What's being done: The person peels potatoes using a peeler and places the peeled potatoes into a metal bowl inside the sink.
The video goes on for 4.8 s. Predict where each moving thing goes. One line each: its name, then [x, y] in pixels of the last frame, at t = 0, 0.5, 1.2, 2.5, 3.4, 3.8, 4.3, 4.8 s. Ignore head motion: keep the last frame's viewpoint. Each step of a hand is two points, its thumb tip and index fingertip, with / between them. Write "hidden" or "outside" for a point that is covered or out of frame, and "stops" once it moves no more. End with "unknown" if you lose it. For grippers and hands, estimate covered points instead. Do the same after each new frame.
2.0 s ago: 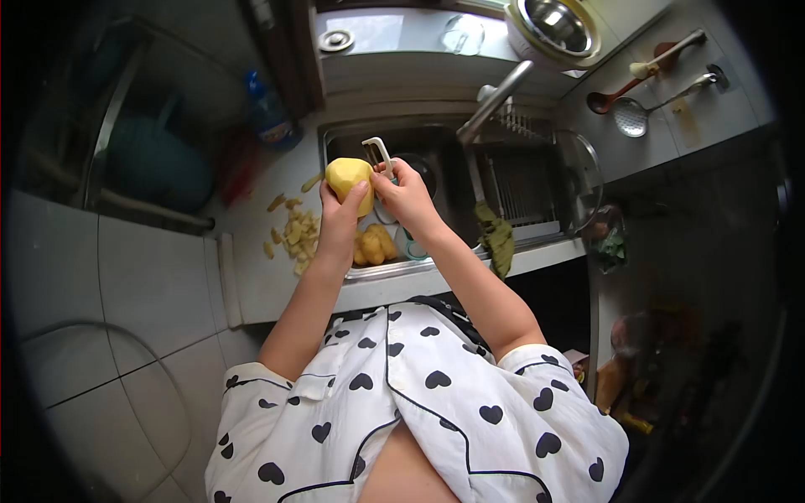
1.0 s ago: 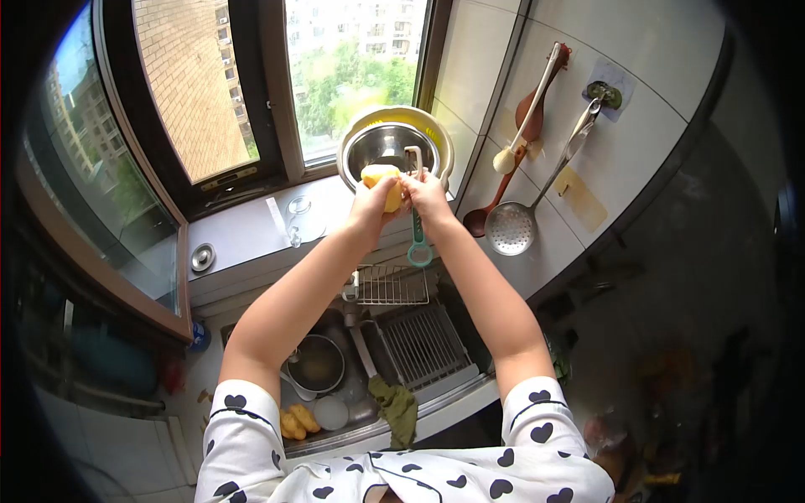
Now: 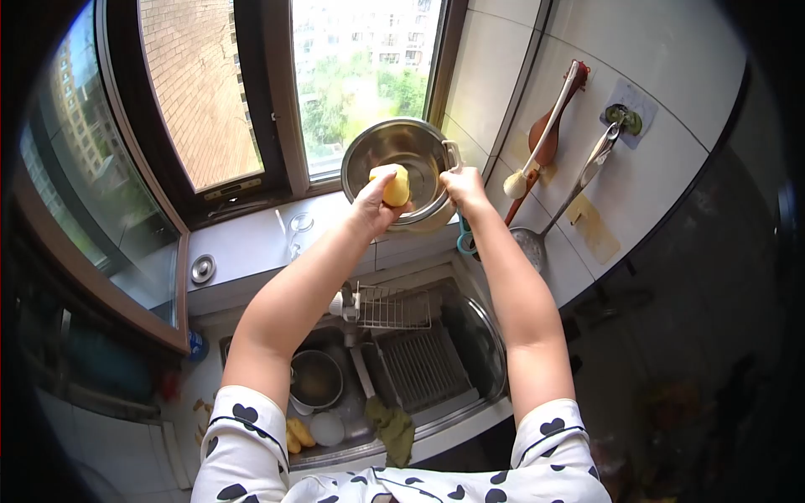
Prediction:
peeled yellow potato: [392, 184] [389, 277] [324, 434] [328, 398] [322, 406] stops
white and teal peeler: [458, 191] [489, 298] [365, 449] [347, 404] [346, 411] [342, 413] [340, 417] [308, 429]
stainless steel bowl: [396, 171] [399, 283] [308, 440] [308, 390] [304, 399] [300, 405] [298, 406] [292, 407]
left hand: [394, 171]/[394, 175] [403, 284]/[386, 264] [322, 446]/[307, 429] [306, 398]/[308, 389] [303, 410]/[306, 405] [297, 422]/[303, 417] [295, 439]/[274, 428] [284, 437]/[268, 431]
right hand: [442, 178]/[442, 184] [464, 288]/[467, 292] [350, 447]/[351, 449] [337, 399]/[338, 400] [331, 411]/[336, 405] [327, 412]/[334, 410] [325, 416]/[338, 409] [293, 428]/[302, 422]

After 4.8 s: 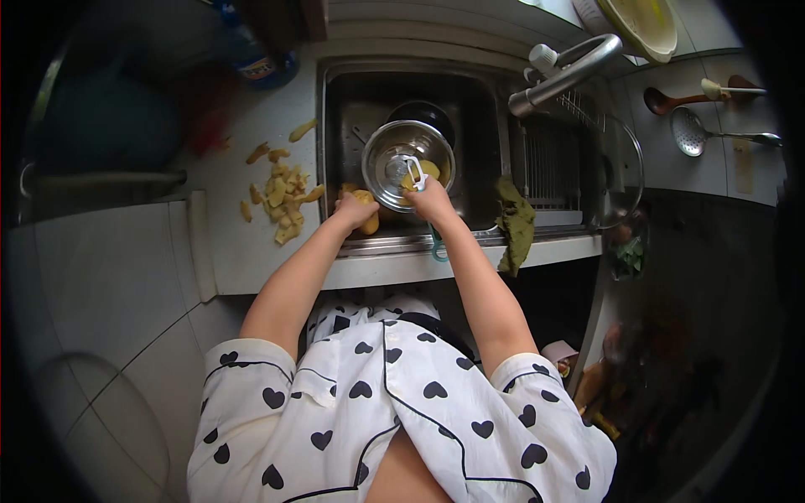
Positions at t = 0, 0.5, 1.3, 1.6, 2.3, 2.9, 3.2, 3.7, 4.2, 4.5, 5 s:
long oval potato: [365, 211] [327, 210] [264, 232] [255, 235] [255, 241] [249, 235] [249, 239] [244, 240] [245, 244] [228, 239] [238, 240]
white and teal peeler: [424, 197] [363, 212] [272, 210] [264, 225] [267, 204] [257, 232] [253, 223] [251, 220] [255, 221] [271, 200] [244, 235]
left hand: [376, 207]/[345, 198] [316, 190]/[332, 188] [244, 213]/[274, 212] [230, 218]/[258, 216] [233, 228]/[261, 230] [220, 218]/[247, 210] [224, 225]/[246, 217] [222, 231]/[243, 224] [223, 234]/[242, 227] [203, 232]/[231, 224] [213, 223]/[236, 216]
right hand: [405, 193]/[414, 187] [342, 210]/[346, 192] [267, 217]/[282, 209] [254, 229]/[272, 222] [255, 208]/[270, 205] [245, 236]/[262, 230] [238, 227]/[254, 223] [233, 223]/[249, 216] [237, 225]/[250, 218] [259, 205]/[273, 201] [239, 238]/[253, 230]

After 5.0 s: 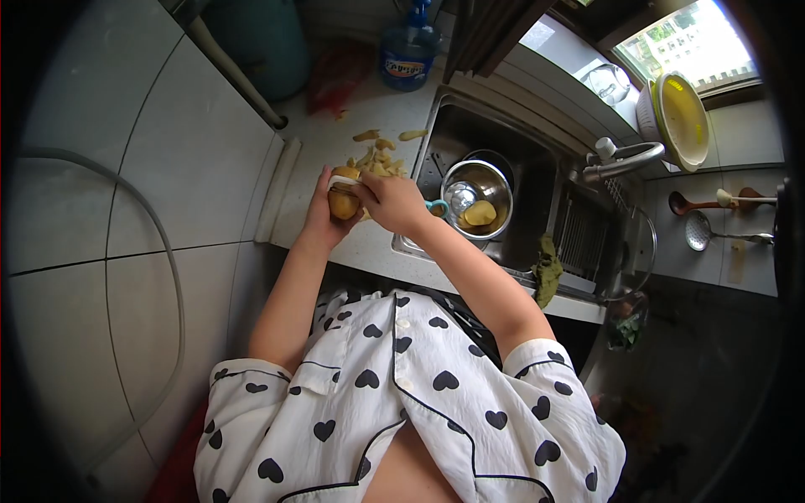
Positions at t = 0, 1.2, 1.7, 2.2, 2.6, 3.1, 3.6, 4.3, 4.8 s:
white and teal peeler: [364, 189] [383, 167] [369, 182] [373, 163] [364, 182] [362, 170] [370, 173] stops
left hand: [329, 168]/[349, 173] [333, 164]/[358, 177] [330, 159]/[356, 167] [322, 160]/[347, 167] [325, 157]/[351, 166] [323, 168]/[348, 178] [327, 167]/[357, 177] [331, 165]/[360, 176] [333, 174]/[370, 194]
right hand: [359, 189]/[371, 189] [378, 164]/[386, 167] [362, 182]/[374, 186] [368, 158]/[378, 163] [359, 178]/[371, 182] [355, 170]/[364, 175] [366, 168]/[378, 176] stops

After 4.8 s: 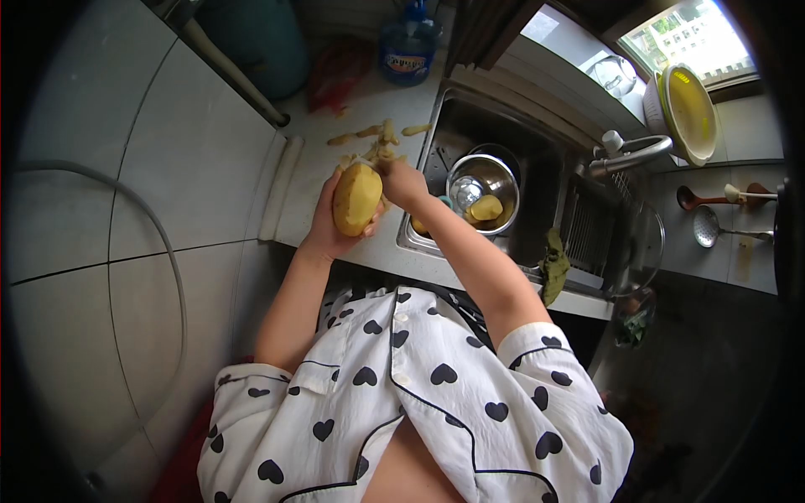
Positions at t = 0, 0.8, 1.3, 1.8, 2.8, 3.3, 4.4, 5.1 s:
long oval potato: [356, 199] [349, 189] [351, 193] [348, 188] [353, 184] [348, 185] [352, 189] [342, 185]
white and teal peeler: [375, 167] [368, 182] [384, 169] [367, 188] [381, 158] [381, 159] [386, 165] [376, 160]
left hand: [333, 173]/[371, 192] [333, 164]/[361, 174] [330, 165]/[362, 183] [327, 160]/[355, 170] [336, 159]/[363, 169] [330, 161]/[358, 172] [332, 162]/[365, 178] [325, 162]/[347, 168]
right hand: [369, 168]/[378, 174] [363, 186]/[375, 186] [379, 168]/[384, 172] [363, 191]/[373, 189] [377, 159]/[391, 166] [380, 156]/[387, 168] [382, 162]/[389, 165] [371, 162]/[383, 167]

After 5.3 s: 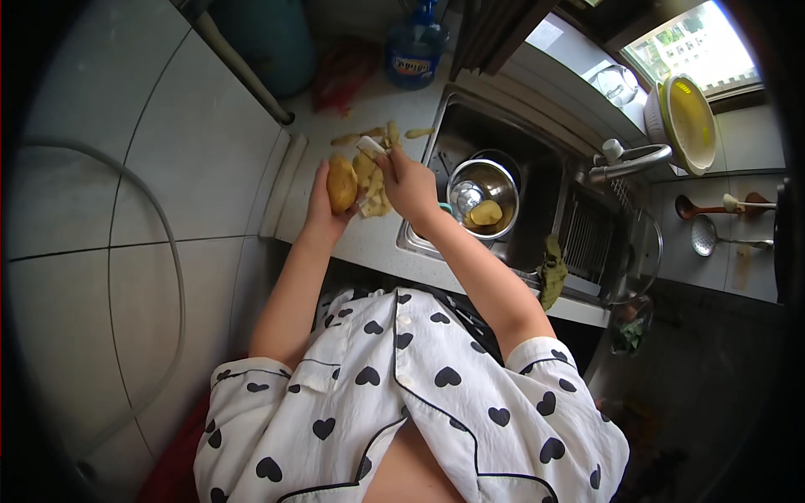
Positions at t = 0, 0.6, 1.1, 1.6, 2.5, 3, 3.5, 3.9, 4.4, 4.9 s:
long oval potato: [341, 182] [343, 181] [349, 185] [353, 193] [352, 192] [345, 183] [349, 182] [344, 191] [342, 184] [352, 195]
white and teal peeler: [384, 160] [370, 182] [366, 186] [373, 163] [385, 163] [394, 164] [367, 183] [364, 172] [383, 164] [374, 164]
left hand: [323, 160]/[347, 167] [322, 155]/[345, 163] [329, 163]/[355, 171] [333, 168]/[358, 180] [333, 167]/[365, 183] [328, 156]/[359, 164] [328, 157]/[358, 167] [325, 165]/[352, 176] [322, 162]/[350, 175] [334, 166]/[363, 182]
right hand: [380, 157]/[391, 162] [367, 182]/[378, 186] [361, 184]/[373, 186] [365, 161]/[375, 165] [382, 164]/[391, 169] [393, 155]/[401, 168] [362, 183]/[376, 186] [357, 167]/[368, 171] [380, 162]/[389, 168] [370, 163]/[381, 168]

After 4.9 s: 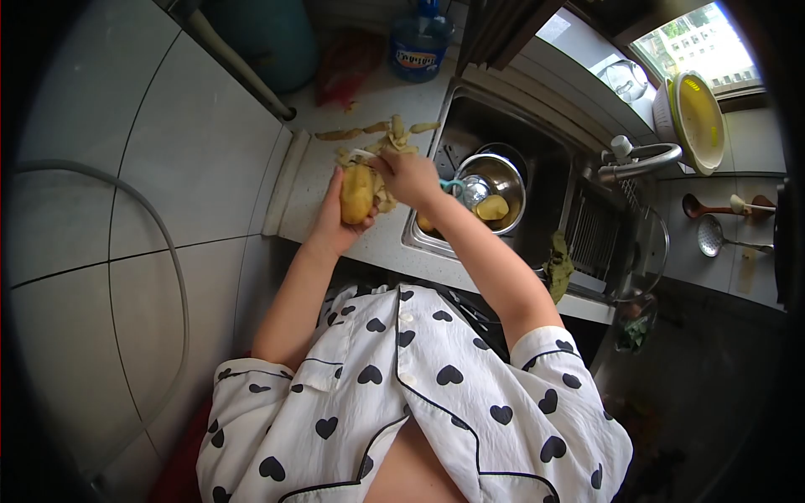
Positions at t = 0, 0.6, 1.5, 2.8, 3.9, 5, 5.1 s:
long oval potato: [356, 194] [354, 173] [346, 172] [354, 180] [369, 173] [355, 181] [351, 176]
white and teal peeler: [379, 162] [399, 153] [392, 155] [382, 169] [400, 167] [390, 165] [387, 160]
left hand: [337, 165]/[367, 181] [374, 186]/[351, 164] [366, 179]/[340, 162] [365, 193]/[342, 166] [372, 179]/[366, 155] [369, 188]/[354, 175] [365, 189]/[345, 173]
right hand: [375, 161]/[385, 165] [394, 150]/[403, 162] [392, 155]/[397, 164] [372, 160]/[385, 168] [397, 142]/[386, 152] [382, 161]/[389, 164] [378, 158]/[387, 164]

